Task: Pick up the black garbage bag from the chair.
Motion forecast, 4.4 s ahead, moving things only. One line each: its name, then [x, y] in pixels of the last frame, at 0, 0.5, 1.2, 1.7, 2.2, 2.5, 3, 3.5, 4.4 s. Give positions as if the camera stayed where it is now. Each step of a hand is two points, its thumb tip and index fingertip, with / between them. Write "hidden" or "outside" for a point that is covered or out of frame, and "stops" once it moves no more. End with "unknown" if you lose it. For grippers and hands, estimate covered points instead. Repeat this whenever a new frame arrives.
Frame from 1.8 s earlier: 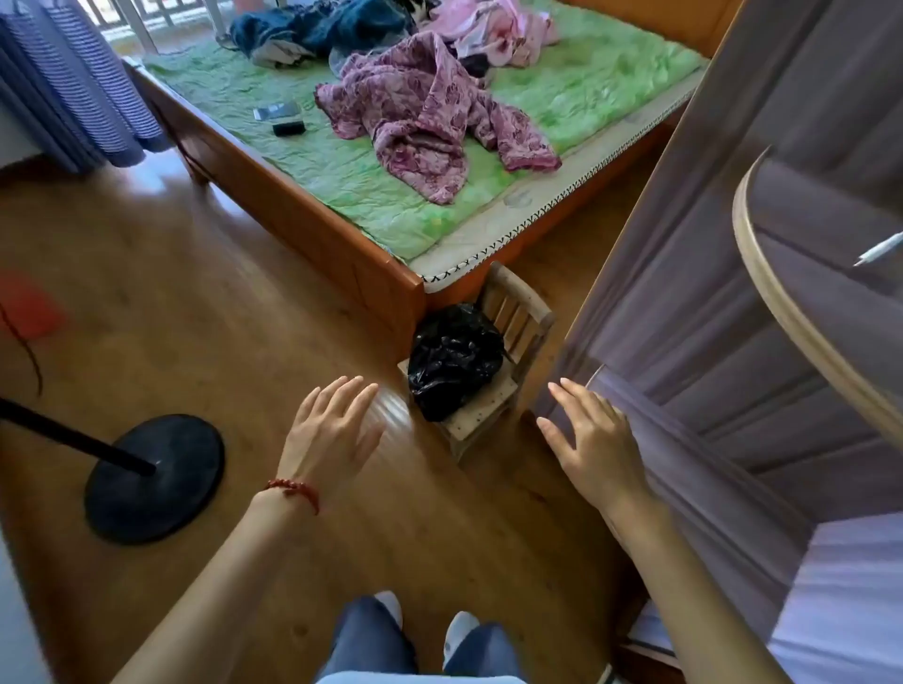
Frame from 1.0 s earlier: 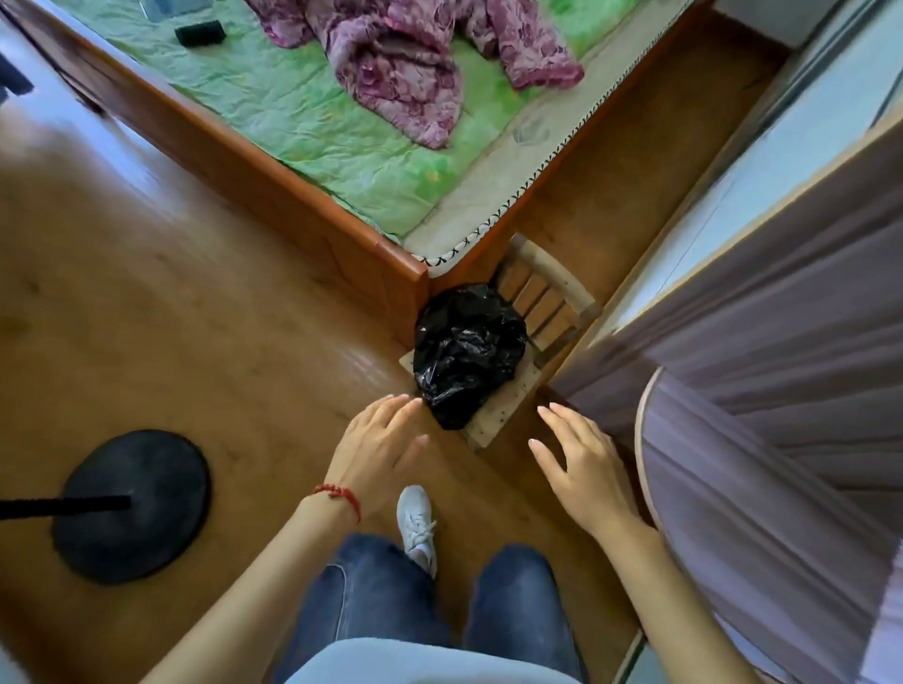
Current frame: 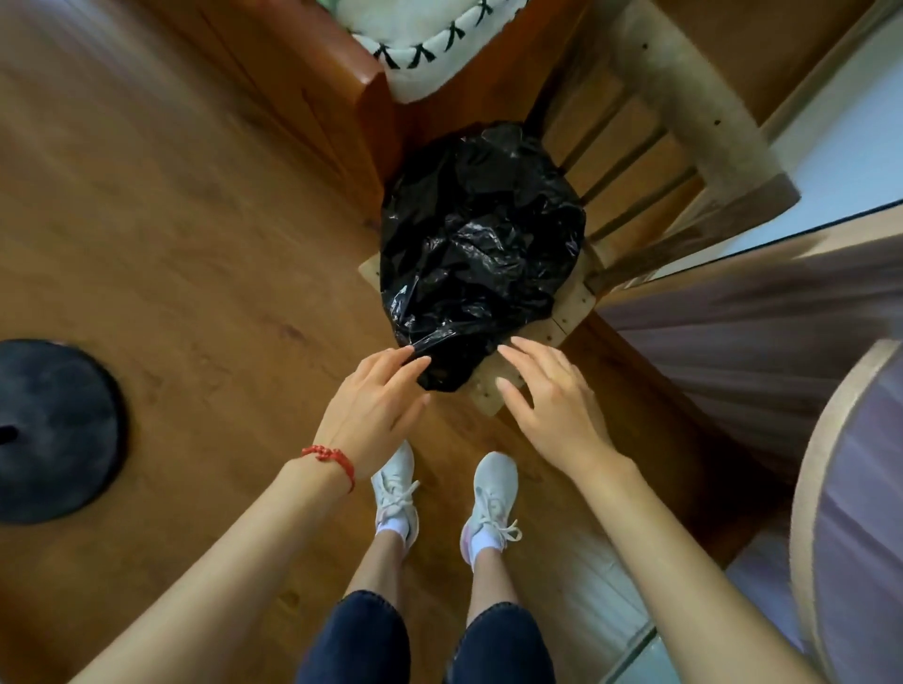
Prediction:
black garbage bag: [480, 247] [480, 247] [478, 241] [470, 233] [460, 243] [436, 251] [367, 270] [354, 280] [329, 267]
left hand: [427, 395]/[421, 369] [431, 371]/[424, 351] [412, 322]/[403, 283] [397, 268]/[376, 220] [377, 269]/[352, 211] [343, 240]/[310, 166] [291, 194]/[254, 101] [265, 209]/[236, 101] [225, 186]/[199, 96]
right hand: [502, 377]/[503, 350] [496, 356]/[494, 336] [494, 313]/[496, 272] [478, 263]/[481, 219] [501, 291]/[501, 254] [478, 267]/[477, 238] [355, 252]/[334, 207] [368, 206]/[405, 195] [375, 236]/[364, 202]

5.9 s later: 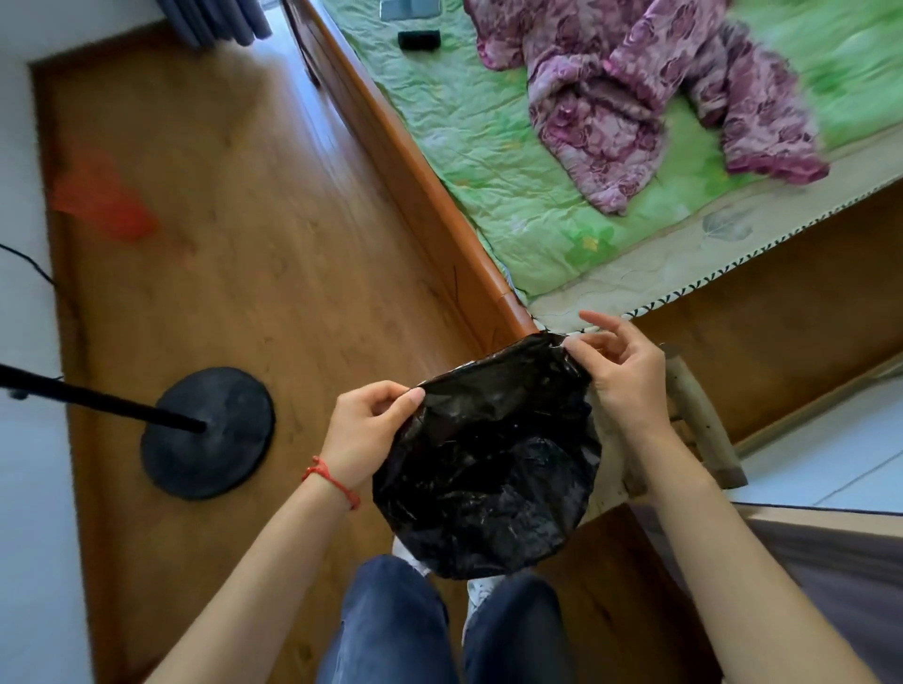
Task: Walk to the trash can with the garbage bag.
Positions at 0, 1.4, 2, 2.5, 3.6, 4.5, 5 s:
black garbage bag: [490, 458] [200, 318] [257, 213] [270, 111] outside outside outside
left hand: [421, 388]/[424, 406] [139, 226]/[155, 236] [169, 127]/[189, 144] [171, 49]/[188, 65] outside outside outside
right hand: [564, 339]/[575, 312] [275, 287]/[278, 296] [328, 99]/[324, 107] [276, 44]/[298, 39] outside outside outside

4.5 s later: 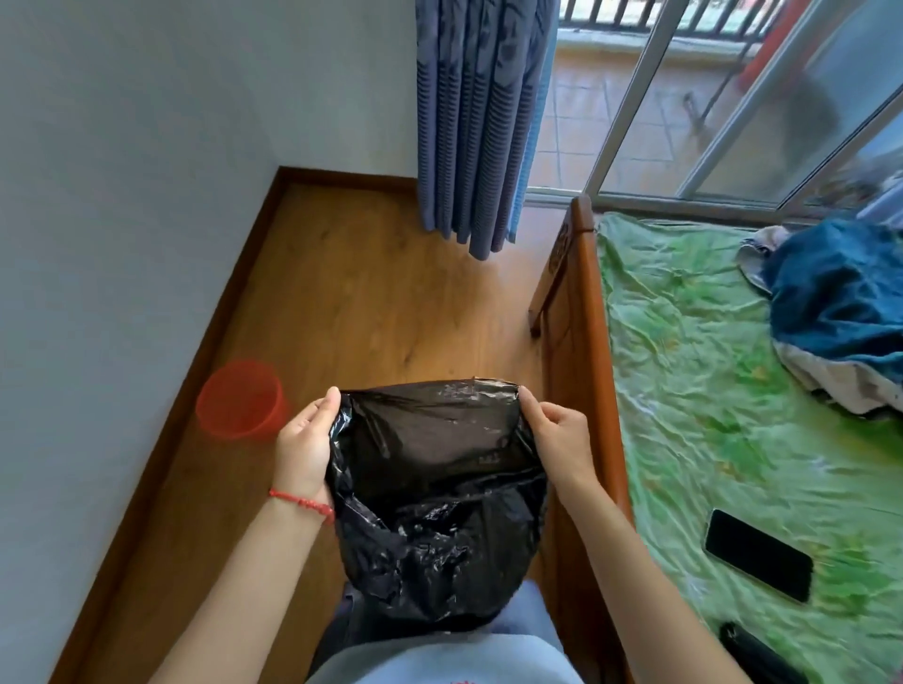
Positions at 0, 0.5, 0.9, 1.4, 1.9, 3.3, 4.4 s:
black garbage bag: [437, 501] [404, 376] [413, 314] [351, 267] [258, 226] [132, 276] [131, 299]
left hand: [341, 387]/[355, 399] [310, 301]/[326, 314] [320, 245]/[323, 268] [242, 232]/[249, 245] [132, 235]/[151, 238] [31, 352]/[52, 335] [75, 381]/[93, 362]
right hand: [516, 387]/[524, 433] [491, 317]/[523, 322] [489, 240]/[494, 247] [405, 174]/[410, 197] [276, 148]/[287, 153] [113, 214]/[112, 214] [88, 277]/[99, 275]

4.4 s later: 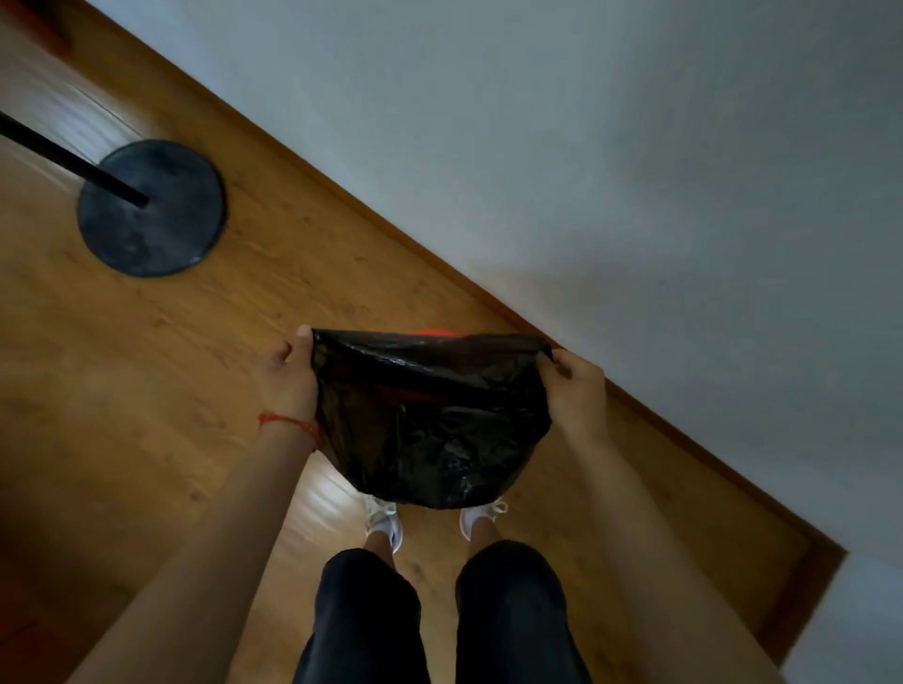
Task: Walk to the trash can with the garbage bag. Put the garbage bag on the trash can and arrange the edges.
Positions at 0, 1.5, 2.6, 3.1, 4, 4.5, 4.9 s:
black garbage bag: [433, 416] [429, 383] [437, 383] stops
left hand: [303, 320]/[320, 350] [353, 334]/[363, 352] [369, 344]/[379, 357] [371, 335]/[378, 345] [373, 333]/[377, 347] [392, 344]/[394, 339] [402, 356]/[399, 348]
right hand: [533, 351]/[524, 371] [497, 338]/[494, 358] [487, 340]/[488, 358] [486, 331]/[483, 342] [484, 331]/[487, 332] [467, 347]/[471, 335] [468, 364]/[469, 354]

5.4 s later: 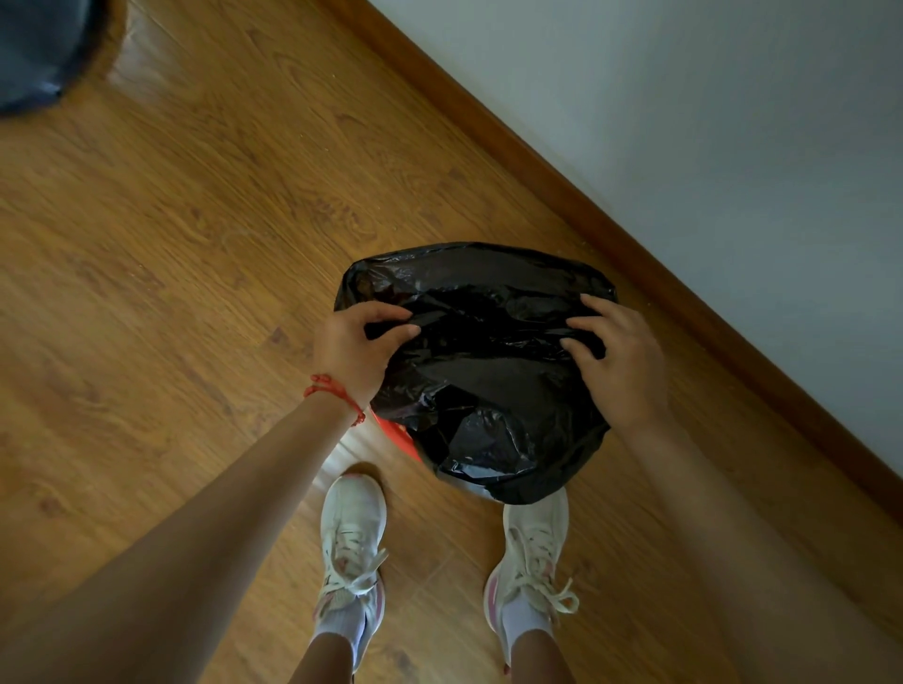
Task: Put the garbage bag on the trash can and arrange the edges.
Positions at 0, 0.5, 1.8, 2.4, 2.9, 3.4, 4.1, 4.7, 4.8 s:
black garbage bag: [483, 364] [488, 375] [462, 455] [463, 488] [459, 546] [468, 436] [464, 407] [474, 391] [476, 386]
left hand: [414, 318]/[408, 310] [388, 315]/[394, 331] [382, 463]/[378, 459] [353, 443]/[363, 426] [384, 541]/[427, 508] [431, 417]/[470, 427] [424, 376]/[459, 388] [478, 325]/[500, 339] [489, 320]/[507, 336]
right hand: [565, 335]/[565, 319] [588, 328]/[583, 318] [507, 542]/[564, 464] [559, 493]/[565, 444] [573, 600]/[521, 528] [499, 438]/[465, 424] [488, 409]/[466, 400] [563, 347]/[503, 365] [565, 346]/[504, 367]

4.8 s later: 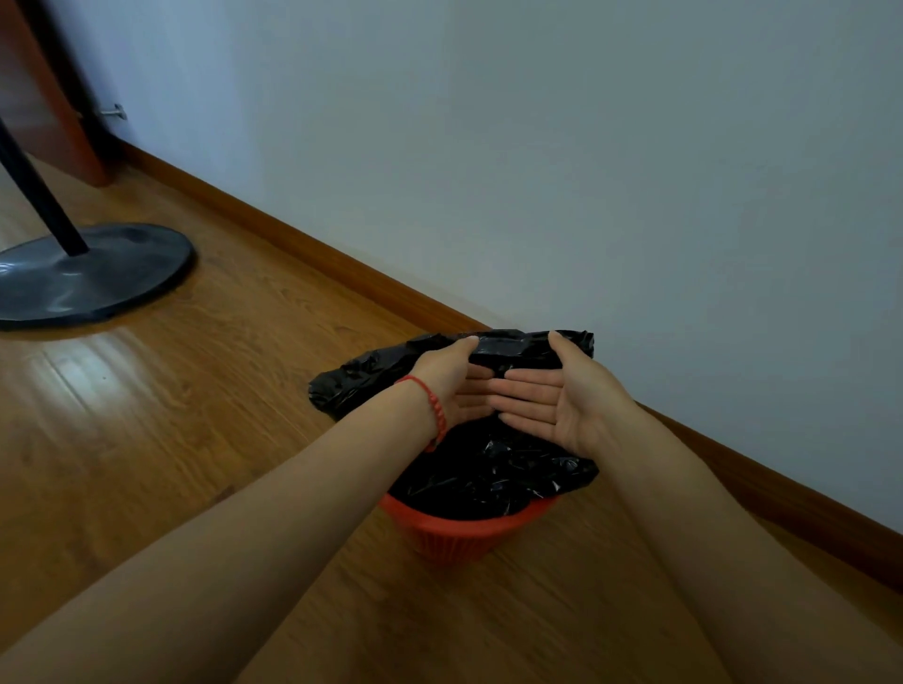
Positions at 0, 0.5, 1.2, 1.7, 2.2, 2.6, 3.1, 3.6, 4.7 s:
black garbage bag: [473, 419] [474, 413] [465, 403] [455, 415] [451, 413] [447, 427] [441, 433] [442, 431] [408, 429]
left hand: [477, 342]/[495, 379] [495, 355]/[501, 365] [494, 379]/[501, 384] [429, 457]/[440, 466] [414, 465]/[425, 470] [411, 500]/[422, 501] [396, 520]/[406, 516] [443, 521]/[451, 531] [398, 506]/[405, 509]
right hand: [547, 333]/[498, 380] [542, 365]/[508, 387] [543, 396]/[534, 409] [542, 453]/[537, 481] [544, 447]/[538, 475] [543, 499]/[555, 526] [521, 519]/[523, 537] [516, 516]/[518, 535] [515, 464]/[501, 469]

